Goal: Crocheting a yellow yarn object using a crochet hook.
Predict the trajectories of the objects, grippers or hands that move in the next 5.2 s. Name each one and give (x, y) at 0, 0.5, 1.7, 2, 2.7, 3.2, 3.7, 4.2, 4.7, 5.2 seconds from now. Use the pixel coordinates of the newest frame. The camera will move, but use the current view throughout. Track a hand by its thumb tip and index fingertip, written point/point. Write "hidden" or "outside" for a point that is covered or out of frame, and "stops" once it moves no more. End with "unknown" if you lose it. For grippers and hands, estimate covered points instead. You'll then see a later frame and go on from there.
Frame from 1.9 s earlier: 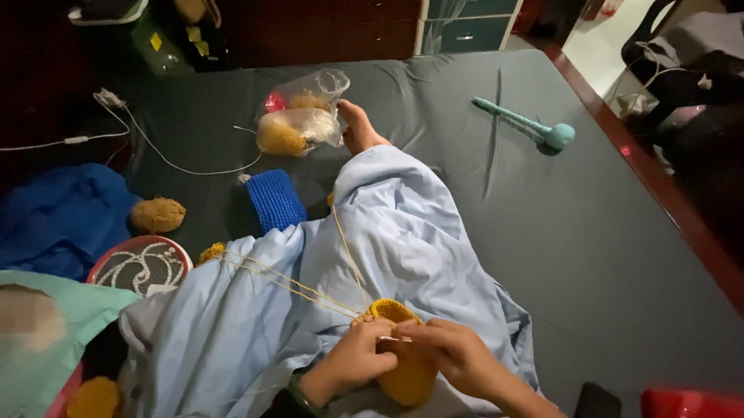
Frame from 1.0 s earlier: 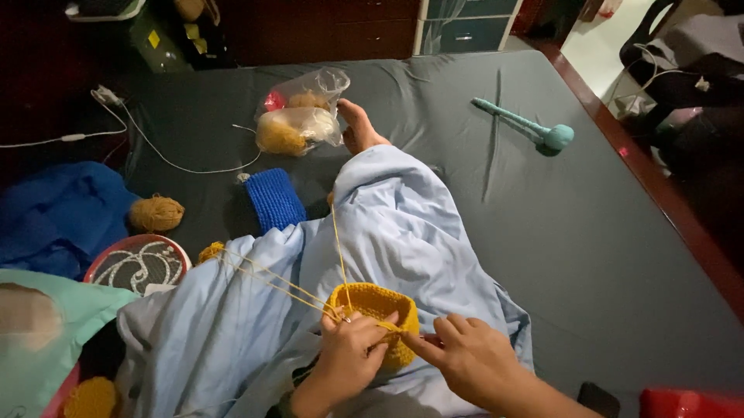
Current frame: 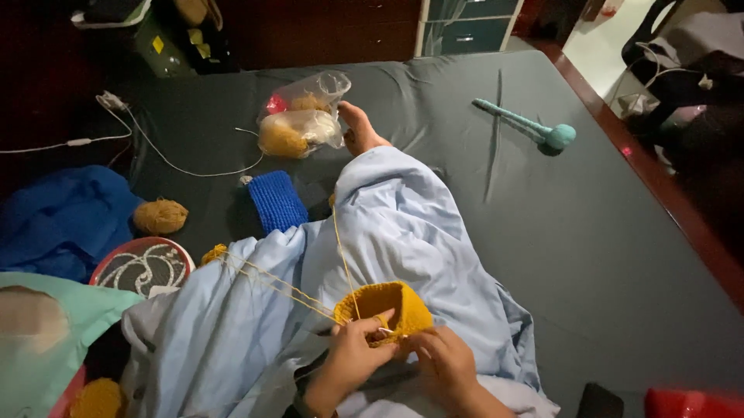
yellow crocheted pouch: (386, 313) (395, 328) (409, 369) (410, 367) (392, 369) (396, 340) (377, 318) (381, 317) (391, 330) (397, 328)
metal crochet hook: (395, 334) (421, 345) (418, 346) (426, 344) (431, 352) (403, 337) (409, 326) (394, 328) (419, 345) (407, 333)
left hand: (397, 347)/(395, 311) (391, 358)/(392, 354) (402, 359)/(391, 348) (402, 359)/(395, 354) (392, 363)/(382, 351) (383, 346)/(400, 339) (387, 336)/(406, 303) (391, 337)/(385, 333) (386, 346)/(390, 344) (392, 345)/(396, 330)
right hand: (417, 342)/(411, 342) (431, 351)/(415, 330) (436, 354)/(431, 347) (444, 344)/(437, 340) (445, 354)/(444, 353) (431, 339)/(408, 335) (442, 342)/(407, 325) (410, 339)/(406, 335) (433, 351)/(430, 350) (420, 346)/(406, 332)

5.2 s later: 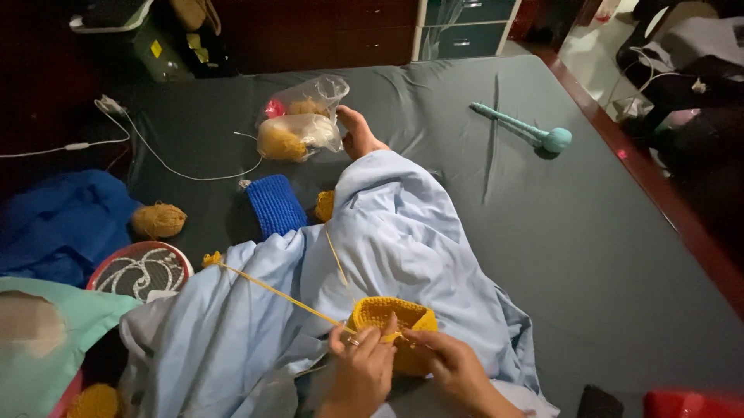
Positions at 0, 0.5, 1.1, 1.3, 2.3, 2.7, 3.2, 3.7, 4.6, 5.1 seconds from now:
yellow crocheted pouch: (396, 331) (395, 345) (393, 327) (387, 321) (403, 358) (407, 361) (386, 342) (372, 320) (392, 332) (391, 327)
metal crochet hook: (407, 337) (407, 339) (413, 344) (406, 339) (429, 344) (406, 335) (397, 335) (403, 332) (418, 344) (407, 336)
left hand: (392, 348)/(396, 333) (389, 357)/(397, 312) (402, 348)/(398, 303) (400, 349)/(397, 323) (387, 362)/(405, 359) (397, 353)/(389, 349) (382, 340)/(388, 336) (390, 335)/(396, 309) (388, 350)/(390, 349) (400, 351)/(393, 314)
right hand: (419, 349)/(406, 335) (421, 348)/(417, 344) (419, 349)/(423, 348) (413, 350)/(415, 346) (457, 337)/(446, 341) (423, 337)/(405, 327) (435, 340)/(401, 335) (426, 350)/(397, 331) (428, 350)/(419, 332) (418, 347)/(408, 339)

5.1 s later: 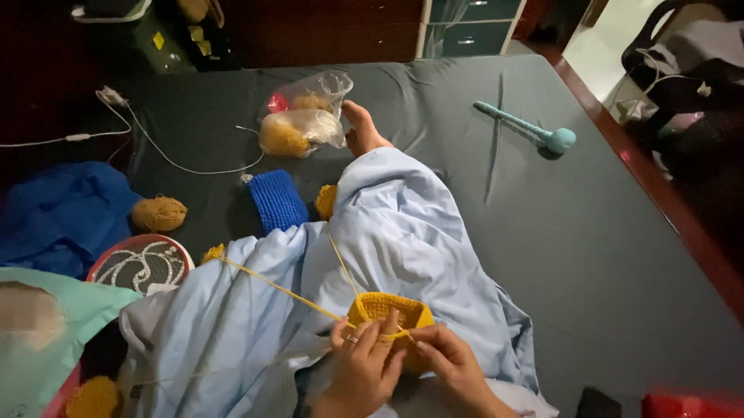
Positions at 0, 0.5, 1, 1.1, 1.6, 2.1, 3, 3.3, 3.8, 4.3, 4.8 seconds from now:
yellow crocheted pouch: (393, 325) (401, 349) (402, 356) (403, 357) (409, 360) (389, 397) (388, 350) (389, 349) (387, 335) (396, 348) (403, 343)
metal crochet hook: (408, 334) (413, 339) (417, 339) (420, 340) (410, 343) (406, 346) (399, 350) (410, 349) (414, 348) (418, 347) (416, 355)
left hand: (402, 350)/(395, 312) (392, 358)/(376, 352) (385, 365)/(384, 352) (387, 365)/(389, 356) (393, 357)/(385, 354) (403, 393)/(415, 358) (390, 359)/(402, 340) (395, 359)/(409, 339) (411, 350)/(411, 317) (393, 356)/(406, 330) (395, 365)/(410, 354)
right hand: (419, 346)/(409, 337) (433, 349)/(425, 341) (443, 337)/(429, 337) (450, 337)/(432, 338) (428, 342)/(409, 331) outside (441, 344)/(404, 346) (469, 347)/(406, 351) (430, 356)/(423, 346) (436, 351)/(431, 346) (437, 361)/(420, 342)

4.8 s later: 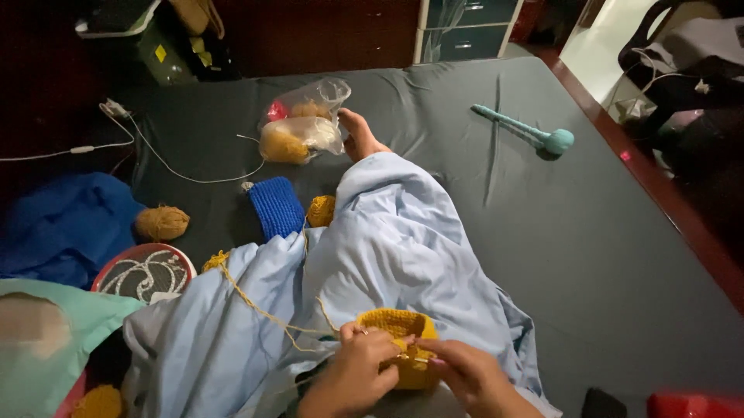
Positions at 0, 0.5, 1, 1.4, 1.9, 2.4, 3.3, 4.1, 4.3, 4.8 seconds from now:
yellow crocheted pouch: (401, 346) (391, 331) (397, 374) (402, 367) (411, 379) (389, 346) (390, 325) (401, 338) (393, 335) (401, 361)
metal crochet hook: (414, 358) (412, 353) (414, 350) (420, 353) (399, 359) (399, 342) (395, 332) (411, 345) (410, 337) (416, 341)
left hand: (393, 369)/(409, 357) (410, 365)/(394, 311) (380, 372)/(363, 353) (369, 372)/(375, 367) (384, 375)/(392, 368) (381, 347)/(382, 349) (397, 346)/(391, 322) (392, 354)/(411, 324) (414, 359)/(397, 316) (383, 366)/(377, 352)
right hand: (435, 364)/(418, 345) (423, 367)/(417, 355) (440, 352)/(425, 348) (455, 347)/(435, 352) (424, 361)/(403, 351) (448, 344)/(409, 343) (409, 348)/(412, 339) (437, 363)/(411, 338) (424, 351)/(417, 346) (434, 345)/(427, 341)

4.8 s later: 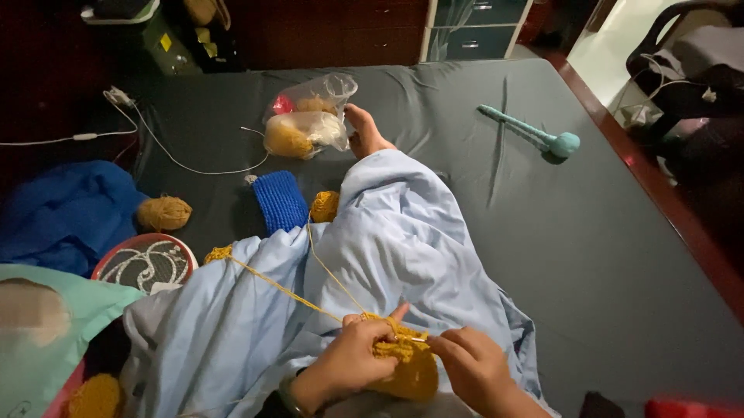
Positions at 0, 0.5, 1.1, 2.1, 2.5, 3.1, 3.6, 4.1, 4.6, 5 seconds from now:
yellow crocheted pouch: (405, 360) (401, 357) (404, 366) (395, 329) (399, 347) (396, 334) (403, 359) (406, 364) (404, 361) (390, 335)
metal crochet hook: (420, 340) (425, 340) (402, 340) (399, 332) (419, 351) (413, 346) (418, 339) (434, 347) (404, 341) (404, 335)
left hand: (386, 364)/(381, 350) (372, 356)/(372, 349) (385, 358)/(377, 349) (405, 345)/(390, 304) (387, 354)/(370, 355) (409, 359)/(397, 314) (391, 357)/(383, 356) (386, 367)/(382, 365) (388, 350)/(388, 353) (391, 344)/(399, 330)
right hand: (438, 344)/(431, 341) (456, 336)/(438, 339) (436, 344)/(408, 338) (412, 347)/(415, 348) (444, 356)/(433, 353) (422, 358)/(412, 348) (435, 342)/(429, 338) (459, 336)/(453, 344) (438, 342)/(411, 337) (455, 346)/(408, 337)

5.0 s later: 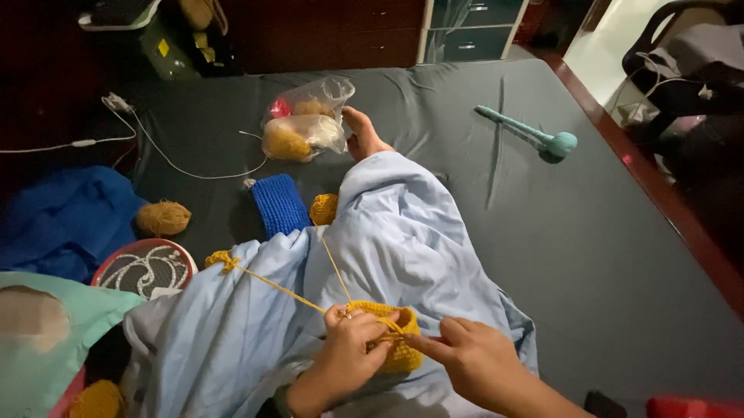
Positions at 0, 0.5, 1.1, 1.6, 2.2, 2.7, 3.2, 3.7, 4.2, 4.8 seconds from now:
yellow crocheted pouch: (389, 337) (396, 317) (399, 328) (397, 336) (403, 370) (406, 369) (412, 382) (390, 339) (388, 313) (396, 345)
metal crochet hook: (403, 337) (399, 320) (420, 348) (410, 342) (418, 350) (424, 354) (401, 352) (402, 343) (408, 334) (416, 348)
left hand: (390, 346)/(398, 332) (403, 335)/(384, 299) (391, 354)/(409, 328) (415, 354)/(386, 309) (383, 373)/(370, 363) (380, 374)/(421, 347) (392, 373)/(397, 365) (385, 350)/(390, 348) (404, 340)/(398, 305) (380, 353)/(378, 353)
right hand: (454, 347)/(407, 339) (413, 337)/(419, 340) (430, 357)/(419, 336) (421, 357)/(413, 347) (441, 348)/(431, 348) (458, 345)/(443, 352) (425, 357)/(407, 346) (451, 348)/(412, 345) (415, 337)/(413, 333) (438, 352)/(431, 351)

